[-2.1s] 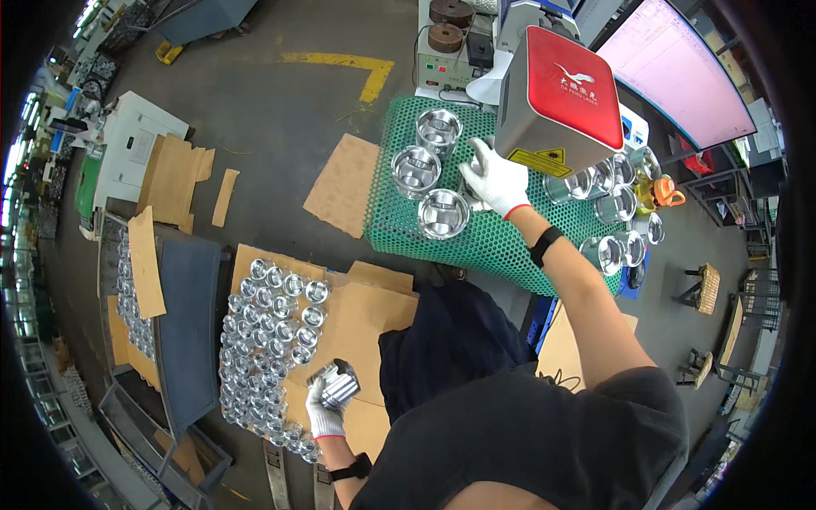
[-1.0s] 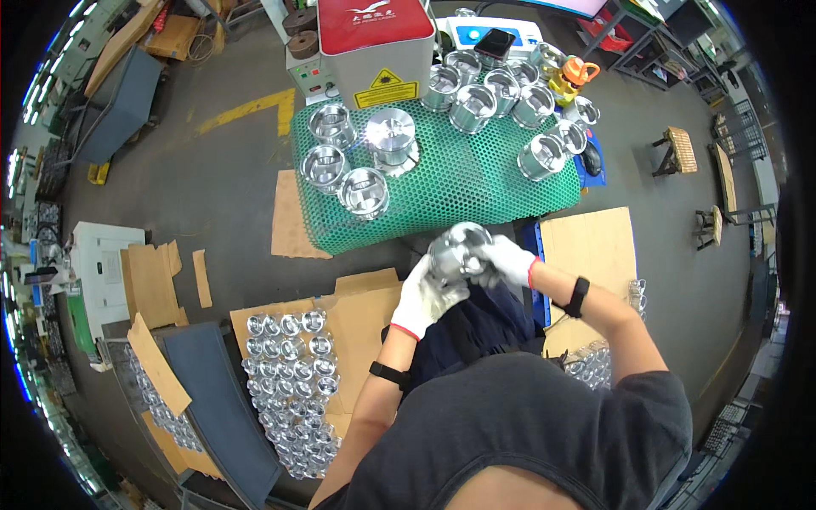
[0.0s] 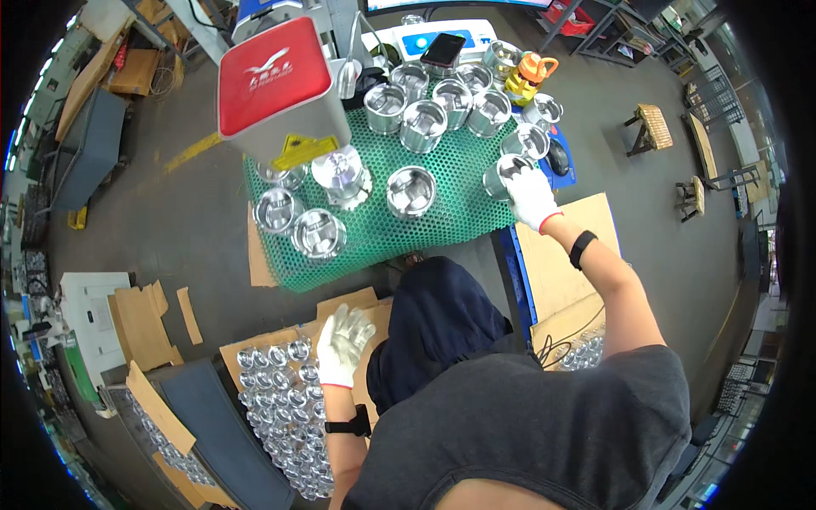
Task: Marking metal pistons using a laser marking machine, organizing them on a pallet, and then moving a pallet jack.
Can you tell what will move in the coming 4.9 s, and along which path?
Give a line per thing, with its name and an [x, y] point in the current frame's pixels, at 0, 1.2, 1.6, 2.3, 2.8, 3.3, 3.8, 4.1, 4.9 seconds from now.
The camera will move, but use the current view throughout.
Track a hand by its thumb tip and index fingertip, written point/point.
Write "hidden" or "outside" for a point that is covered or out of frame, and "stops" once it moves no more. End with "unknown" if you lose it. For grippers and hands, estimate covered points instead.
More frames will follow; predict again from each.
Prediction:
shiny metal piston: [338, 170] [338, 170] [327, 278] [326, 407] [326, 353] [487, 280] [536, 275] [526, 262] [432, 244]
shiny metal piston: [509, 176] [466, 232] [452, 155] [334, 176] stops
left hand: [329, 319]/[344, 309] [390, 209]/[374, 208] [358, 182]/[328, 156] [316, 410]/[307, 402] [326, 357]/[302, 340] [467, 251]/[464, 219] [509, 224]/[538, 227] [494, 224]/[515, 222] [404, 225]/[427, 223]
right hand: [515, 201]/[505, 186] [479, 203]/[466, 204] [447, 142]/[451, 120] [329, 195]/[318, 153] [330, 217]/[330, 189] [509, 232]/[487, 247] [566, 228]/[552, 237] [553, 208]/[538, 222] [423, 230]/[381, 199]

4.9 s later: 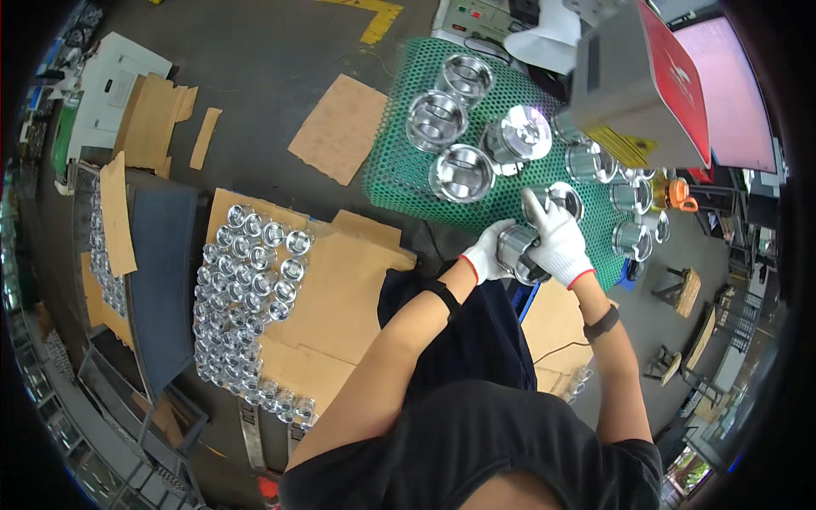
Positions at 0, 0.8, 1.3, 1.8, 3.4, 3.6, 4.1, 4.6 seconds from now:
shiny metal piston: [562, 203] [509, 213] [550, 369] [446, 495] [477, 452] [483, 448] [516, 430] [550, 395]
shiny metal piston: [523, 254] [443, 235] [501, 377] [429, 477] [469, 446] [476, 443] [511, 426] [543, 382]
shiny metal piston: [462, 173] [458, 176] [532, 343] [459, 477] [485, 438] [492, 435] [526, 415] [557, 378]
shiny metal piston: [436, 121] [436, 121] [386, 107] [400, 337] [473, 384] [477, 384] [475, 392] [475, 392]
shiny metal piston: [464, 79] [464, 79] [411, 63] [405, 337] [478, 402] [478, 402] [478, 402] hidden
left hand: [512, 219]/[530, 233] [435, 110]/[452, 84] [398, 86]/[416, 67] [404, 338]/[401, 327] [480, 389]/[483, 389] [487, 390]/[488, 390] [530, 356]/[546, 350] [519, 355]/[538, 339]
right hand: [537, 242]/[530, 189] [465, 222]/[463, 191] [529, 357]/[522, 358] [444, 477]/[449, 475] [466, 447]/[473, 444] [472, 444]/[480, 440] [508, 425]/[516, 419] [549, 385]/[555, 381]

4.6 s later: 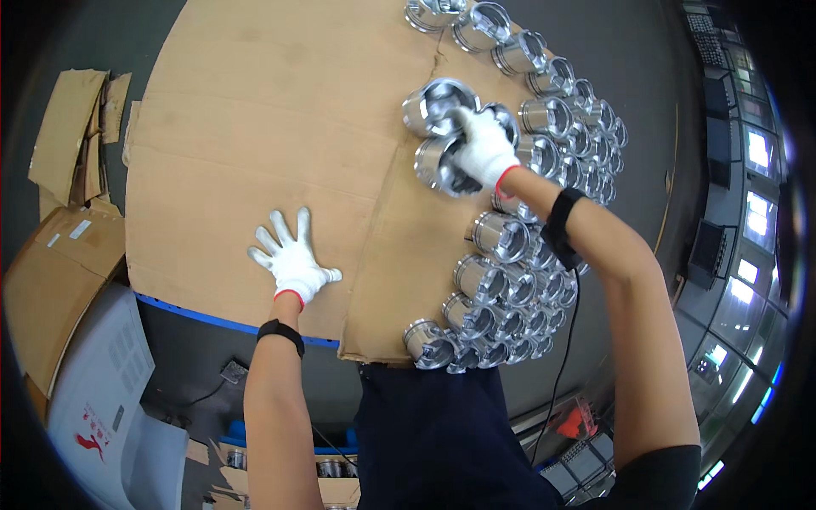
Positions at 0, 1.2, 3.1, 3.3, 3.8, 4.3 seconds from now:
shiny metal piston: [497, 126] [501, 79] [501, 79] [501, 79] hidden hidden
shiny metal piston: [445, 164] [493, 124] [493, 124] [493, 124] hidden hidden
shiny metal piston: [440, 108] [492, 126] [462, 64] [462, 64] hidden hidden
left hand: [336, 277]/[298, 211] [331, 275]/[296, 206] [380, 431]/[358, 415] [387, 479]/[372, 471] [469, 496]/[459, 488] outside/[542, 509]
right hand: [457, 148]/[449, 119] [496, 168]/[505, 142] [563, 426]/[562, 417] [569, 410]/[570, 394] [576, 382]/[573, 359] [561, 419]/[551, 411]

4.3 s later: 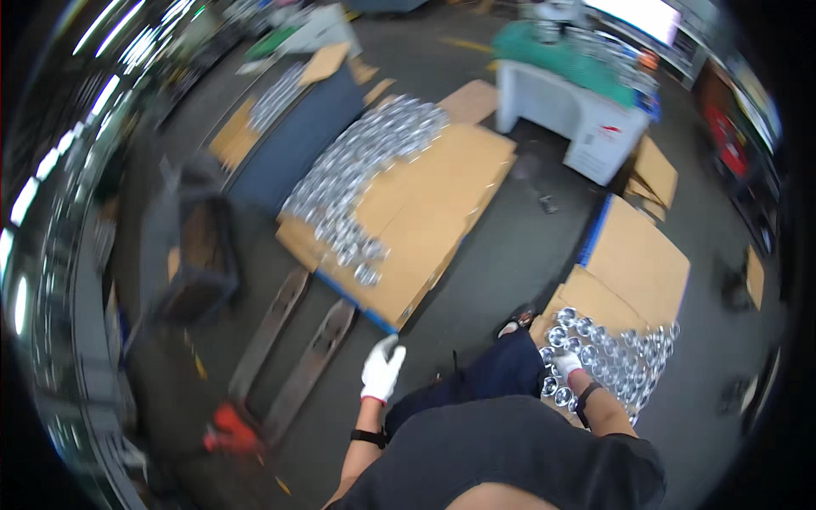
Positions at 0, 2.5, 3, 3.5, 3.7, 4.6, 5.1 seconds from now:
right hand: [550, 361]/[552, 357] [291, 52]/[289, 11] [267, 60]/[261, 21] [147, 165]/[127, 137] [103, 261]/[79, 240] [259, 432]/[249, 426] [202, 483]/[197, 479]

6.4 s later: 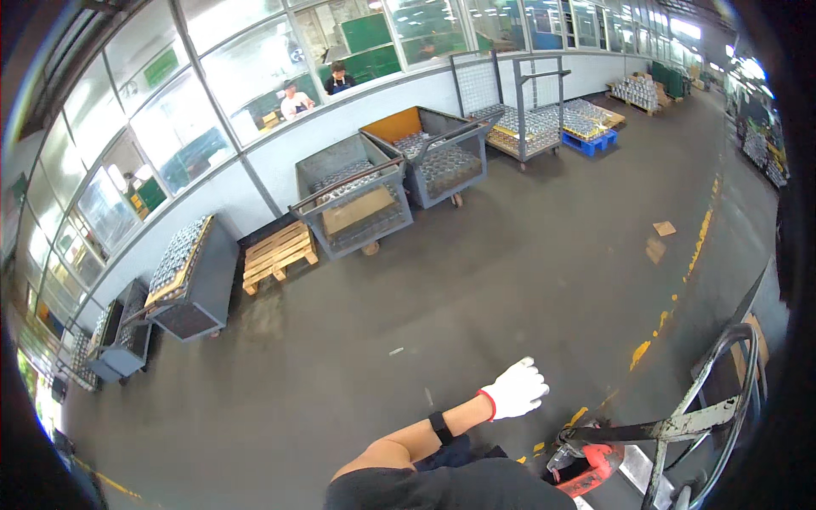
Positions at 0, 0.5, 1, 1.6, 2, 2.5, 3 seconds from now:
red pallet jack: [573, 492] [571, 448] [530, 431] outside outside outside outside
left hand: [539, 399]/[539, 391] [497, 343]/[513, 329] [479, 371]/[494, 377] [382, 443]/[390, 438] [346, 424]/[371, 418] [550, 454]/[559, 454] [555, 497]/[546, 484]

